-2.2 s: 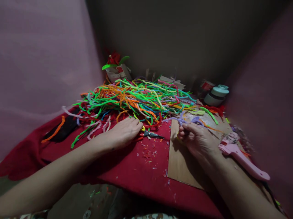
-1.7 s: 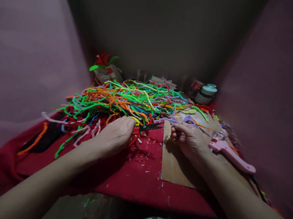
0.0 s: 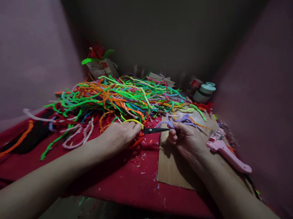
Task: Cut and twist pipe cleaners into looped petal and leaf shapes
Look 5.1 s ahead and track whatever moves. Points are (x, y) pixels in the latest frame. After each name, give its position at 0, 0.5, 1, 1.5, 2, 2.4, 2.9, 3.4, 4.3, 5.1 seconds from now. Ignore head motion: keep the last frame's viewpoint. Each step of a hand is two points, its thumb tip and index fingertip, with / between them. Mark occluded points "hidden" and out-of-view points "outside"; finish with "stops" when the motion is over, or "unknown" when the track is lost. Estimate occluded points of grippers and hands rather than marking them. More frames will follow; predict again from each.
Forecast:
scissors with yellow and red handles: (143, 131) (137, 142) (128, 139) (116, 134) stops
purple pipe cleaner looped into a petal: (170, 123) (170, 120) (164, 132) (159, 130) (156, 134) (155, 137) (155, 137) (159, 133) (156, 139) (162, 133)
left hand: (131, 132)/(134, 133) (131, 142)/(128, 142) (153, 133)/(160, 126) (159, 136)/(155, 138) (159, 134)/(156, 132) (158, 137)/(158, 141) (158, 136)/(157, 139) (155, 140)/(150, 145) (157, 134)/(157, 138) (152, 133)/(147, 137)
right hand: (174, 124)/(175, 129) (170, 125)/(173, 125) (161, 135)/(162, 142) (158, 134)/(161, 142) (154, 142)/(157, 151) (154, 145)/(155, 151) (153, 144)/(156, 152) (157, 136)/(158, 144) (151, 142)/(155, 150) (159, 133)/(161, 138)

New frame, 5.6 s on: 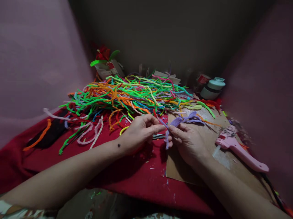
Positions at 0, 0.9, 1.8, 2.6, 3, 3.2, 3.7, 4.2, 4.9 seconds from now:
purple pipe cleaner looped into a petal: (170, 127) (172, 129) (168, 130) (167, 128) (162, 133) (160, 137) (170, 127) (170, 130) (170, 132)
left hand: (166, 129)/(161, 129) (170, 140)/(169, 143) (166, 131)/(162, 136) (164, 129)/(162, 131) (166, 135)/(166, 132) (166, 138)/(165, 137) (167, 132)/(165, 134) (164, 133)/(165, 133) (165, 136)/(161, 142)
right hand: (168, 126)/(170, 131) (168, 129)/(172, 135) (168, 129)/(169, 136) (166, 131)/(167, 138) (161, 138)/(166, 144) (160, 144)/(162, 147) (166, 130)/(167, 133) (165, 130)/(167, 137) (168, 134)/(166, 135)

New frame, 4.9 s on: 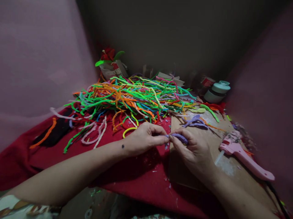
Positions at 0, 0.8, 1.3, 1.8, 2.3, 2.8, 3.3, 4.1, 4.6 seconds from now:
purple pipe cleaner looped into a petal: (174, 136) (171, 140) (170, 137) (195, 115) (196, 115) (194, 116) stops
left hand: (169, 139)/(165, 145) (166, 135)/(169, 154) (157, 141)/(159, 143) (188, 113)/(185, 117) (193, 115)/(190, 117) (191, 116)/(186, 116) (194, 125)/(187, 128) (141, 101)/(141, 103) (142, 90)/(143, 85)
right hand: (172, 138)/(170, 139) (171, 140)/(171, 142) (169, 136)/(170, 141) (165, 144)/(166, 150) (163, 148)/(163, 154) (164, 149)/(164, 155) (165, 152)/(167, 161) (164, 151)/(175, 164) (164, 151)/(176, 165)

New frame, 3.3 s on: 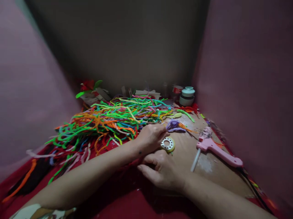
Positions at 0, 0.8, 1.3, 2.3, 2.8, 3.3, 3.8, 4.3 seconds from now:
left hand: (168, 133)/(164, 137) (121, 122)/(122, 122) (117, 113)/(118, 108) (114, 138)/(122, 129) (115, 140)/(122, 130) (115, 140)/(121, 130) (115, 141)/(120, 132) (113, 135)/(112, 119)
right hand: (141, 167)/(146, 176) (142, 166)/(154, 176) stops

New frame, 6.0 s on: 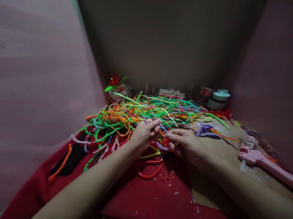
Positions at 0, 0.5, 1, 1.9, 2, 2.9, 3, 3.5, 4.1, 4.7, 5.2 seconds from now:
scissors with yellow and red handles: (158, 159) (158, 159) (158, 159) (158, 159) (161, 156) (151, 140) (153, 140) (154, 140) (154, 141) (155, 144) (147, 135)
long purple pipe cleaner: (165, 148) (167, 154) (174, 169) (206, 164) (201, 167) (196, 166) (196, 165) (196, 170) (195, 169) (193, 169) (208, 176)
left hand: (162, 120)/(161, 126) (162, 124)/(159, 127) (170, 131)/(165, 136) (157, 138)/(155, 140) (156, 158)/(155, 157) (141, 141)/(156, 131) (142, 142)/(157, 132) (145, 144)/(156, 132) (144, 149)/(156, 136) (145, 151)/(157, 140) (146, 140)/(151, 135)
right hand: (166, 134)/(167, 140) (167, 141)/(167, 147) (169, 141)/(171, 145) (195, 134)/(202, 138) (190, 136)/(196, 140) (182, 136)/(185, 141) (182, 136)/(186, 140) (181, 137)/(180, 142) (180, 138)/(183, 145) (177, 141)/(180, 148) (192, 138)/(188, 143)

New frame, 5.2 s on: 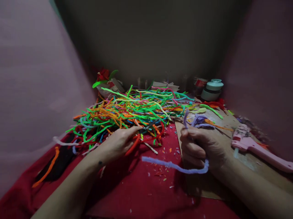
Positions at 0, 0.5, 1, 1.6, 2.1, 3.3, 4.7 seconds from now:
scissors with yellow and red handles: (139, 132) (156, 148) stops
long purple pipe cleaner: (201, 171) (198, 168) (182, 142) (178, 144) (178, 148) (170, 135) (169, 140)
left hand: (138, 138)/(144, 131) (166, 159)/(171, 146) (148, 143)/(148, 146) (137, 126)/(134, 129) (160, 134)/(163, 138) (156, 128)/(158, 128) (162, 118)/(165, 122)
right hand: (184, 132)/(181, 137) (178, 127)/(175, 127) (189, 118)/(185, 118) (185, 120)/(181, 119) (186, 120)/(183, 119) (178, 130)/(174, 125) (171, 138)/(171, 140)

